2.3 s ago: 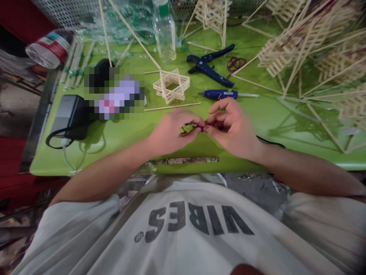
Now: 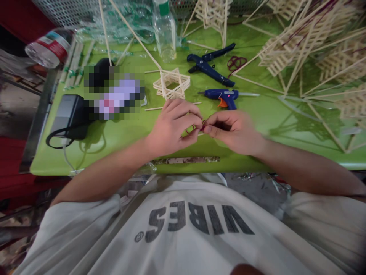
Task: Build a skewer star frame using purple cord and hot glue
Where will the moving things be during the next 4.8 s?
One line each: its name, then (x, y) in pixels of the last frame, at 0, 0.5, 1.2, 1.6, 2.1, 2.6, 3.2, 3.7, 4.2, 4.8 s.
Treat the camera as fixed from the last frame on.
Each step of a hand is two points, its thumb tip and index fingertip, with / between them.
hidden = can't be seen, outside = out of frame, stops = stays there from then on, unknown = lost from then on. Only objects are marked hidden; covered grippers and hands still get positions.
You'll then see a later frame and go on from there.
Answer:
small skewer triangle with purple cords: (194, 128) (196, 129) (197, 128) (199, 124) (197, 120) (196, 114) (202, 119) (204, 119) (203, 120) (201, 120)
left hand: (197, 127)/(199, 129) (192, 125)/(193, 128) (203, 120)/(195, 124) (207, 129)/(196, 117) (205, 121)/(195, 116) (201, 117)/(191, 114) (204, 124)/(202, 116) (204, 128)/(203, 118) (204, 128)/(204, 117) (202, 125)/(202, 118)
right hand: (197, 133)/(203, 134) (206, 123)/(208, 129) (207, 118)/(213, 125) (207, 121)/(212, 127) (207, 125)/(208, 131) (207, 130)/(207, 133) (204, 125)/(206, 127) (205, 128)/(205, 127) (210, 124)/(206, 126) (206, 125)/(206, 127)

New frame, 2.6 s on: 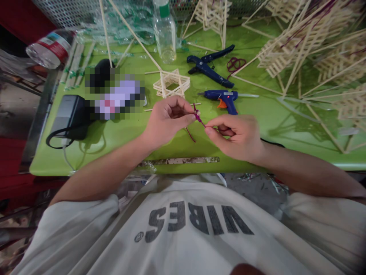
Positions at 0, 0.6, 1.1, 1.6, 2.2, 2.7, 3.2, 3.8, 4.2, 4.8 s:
small skewer triangle with purple cords: (196, 115) (202, 120) (204, 120) (202, 121) (200, 120) (200, 118) (201, 116) (201, 114) (203, 112) (206, 112)
left hand: (200, 118)/(191, 114) (204, 124)/(201, 117) (204, 129)/(203, 118) (204, 128)/(204, 117) (202, 126)/(201, 119) (204, 121)/(198, 114) (203, 119)/(195, 111) (202, 118)/(195, 110) (204, 124)/(206, 117) (199, 127)/(209, 122)
right hand: (206, 131)/(207, 134) (203, 125)/(206, 128) (205, 128)/(205, 128) (209, 125)/(206, 127) (206, 126)/(205, 127) (205, 130)/(205, 131) (203, 129)/(202, 136) (201, 126)/(200, 126) (206, 121)/(205, 124) (206, 121)/(208, 124)

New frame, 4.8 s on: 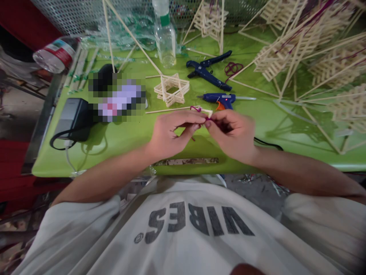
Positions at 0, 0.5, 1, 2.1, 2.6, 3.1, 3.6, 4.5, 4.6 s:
small skewer triangle with purple cords: (204, 114) (210, 106) (199, 119) (198, 127) (199, 126) (195, 125) (199, 121) (197, 125) (196, 125)
left hand: (198, 128)/(207, 124) (199, 121)/(195, 117) (204, 130)/(200, 107) (208, 135)/(197, 125) (207, 135)/(196, 124) (205, 130)/(196, 125) (200, 129)/(199, 111) (196, 110)/(191, 109) (197, 109)/(189, 114)
right hand: (204, 122)/(207, 126) (214, 112)/(217, 119) (201, 127)/(207, 130) (205, 127)/(205, 131) (207, 126)/(208, 130) (203, 130)/(204, 129) (199, 130)/(203, 131) (196, 135)/(203, 134) (197, 136)/(204, 134)

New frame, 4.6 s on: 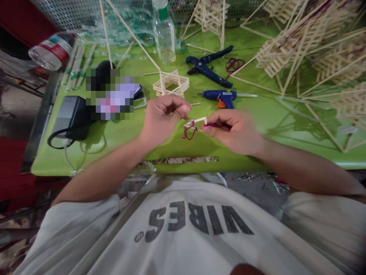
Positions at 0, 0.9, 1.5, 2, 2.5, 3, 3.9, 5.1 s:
small skewer triangle with purple cords: (196, 123) (196, 136) (196, 137) (196, 138) (196, 138) (196, 138) (196, 121) (200, 122)
left hand: (197, 106)/(189, 111) (202, 119)/(196, 116) (204, 126)/(198, 119) (201, 120)/(199, 119) (203, 121)/(201, 119) (203, 122)/(203, 115) (204, 127)/(201, 122) (204, 123)/(202, 120)
right hand: (196, 134)/(204, 133) (205, 137)/(204, 136) (204, 137)/(205, 136) (204, 138)/(205, 139) (204, 138)/(205, 139) (204, 139)/(204, 138) (196, 131)/(203, 133) (199, 128)/(205, 129)

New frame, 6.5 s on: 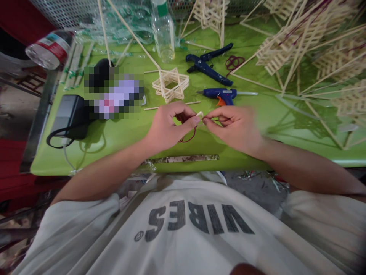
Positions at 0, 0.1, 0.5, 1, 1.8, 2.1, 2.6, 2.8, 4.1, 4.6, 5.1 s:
small skewer triangle with purple cords: (198, 118) (198, 116) (200, 117) (203, 118) (201, 118) (203, 106) (230, 129) (212, 144) (206, 106) (216, 98) (232, 78)
left hand: (202, 118)/(195, 122) (201, 116)/(194, 121) (201, 118)/(196, 121) (204, 129)/(202, 126) (202, 125)/(200, 120) (185, 114)/(195, 90) (197, 150)/(199, 105) (197, 150)/(195, 111) (203, 130)/(201, 109) (202, 115)/(202, 121) (194, 103)/(196, 107)
right hand: (202, 121)/(204, 124) (203, 120)/(204, 123) (201, 117)/(206, 124) (204, 120)/(210, 123) (208, 115)/(205, 108) (211, 110)/(212, 110) (222, 132)/(220, 120) (213, 143)/(209, 136) (214, 113)/(217, 113) (223, 107)/(223, 107) (243, 91)/(242, 88)

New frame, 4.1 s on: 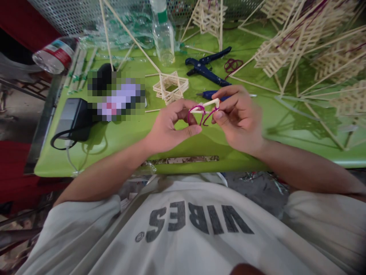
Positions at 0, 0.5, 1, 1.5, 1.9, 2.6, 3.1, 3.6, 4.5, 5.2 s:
small skewer triangle with purple cords: (205, 108) (214, 100) (229, 81) (236, 73) (204, 111) (205, 107) (199, 108) (193, 96) (197, 105) (206, 116)
left hand: (203, 132)/(200, 111) (201, 117)/(201, 123) (193, 105)/(195, 109) (183, 114)/(189, 103) (196, 117)/(194, 112) (190, 109)/(187, 108) (194, 113)/(193, 111) (185, 106)/(184, 102) (186, 111)/(188, 109) (192, 119)/(196, 118)
right hand: (213, 115)/(216, 115) (221, 109)/(221, 109) (240, 94)/(240, 90) (246, 91)/(247, 81) (219, 114)/(216, 111) (215, 114)/(215, 110) (211, 107)/(211, 101) (203, 122)/(204, 125) (210, 125)/(204, 120) (212, 118)/(217, 122)

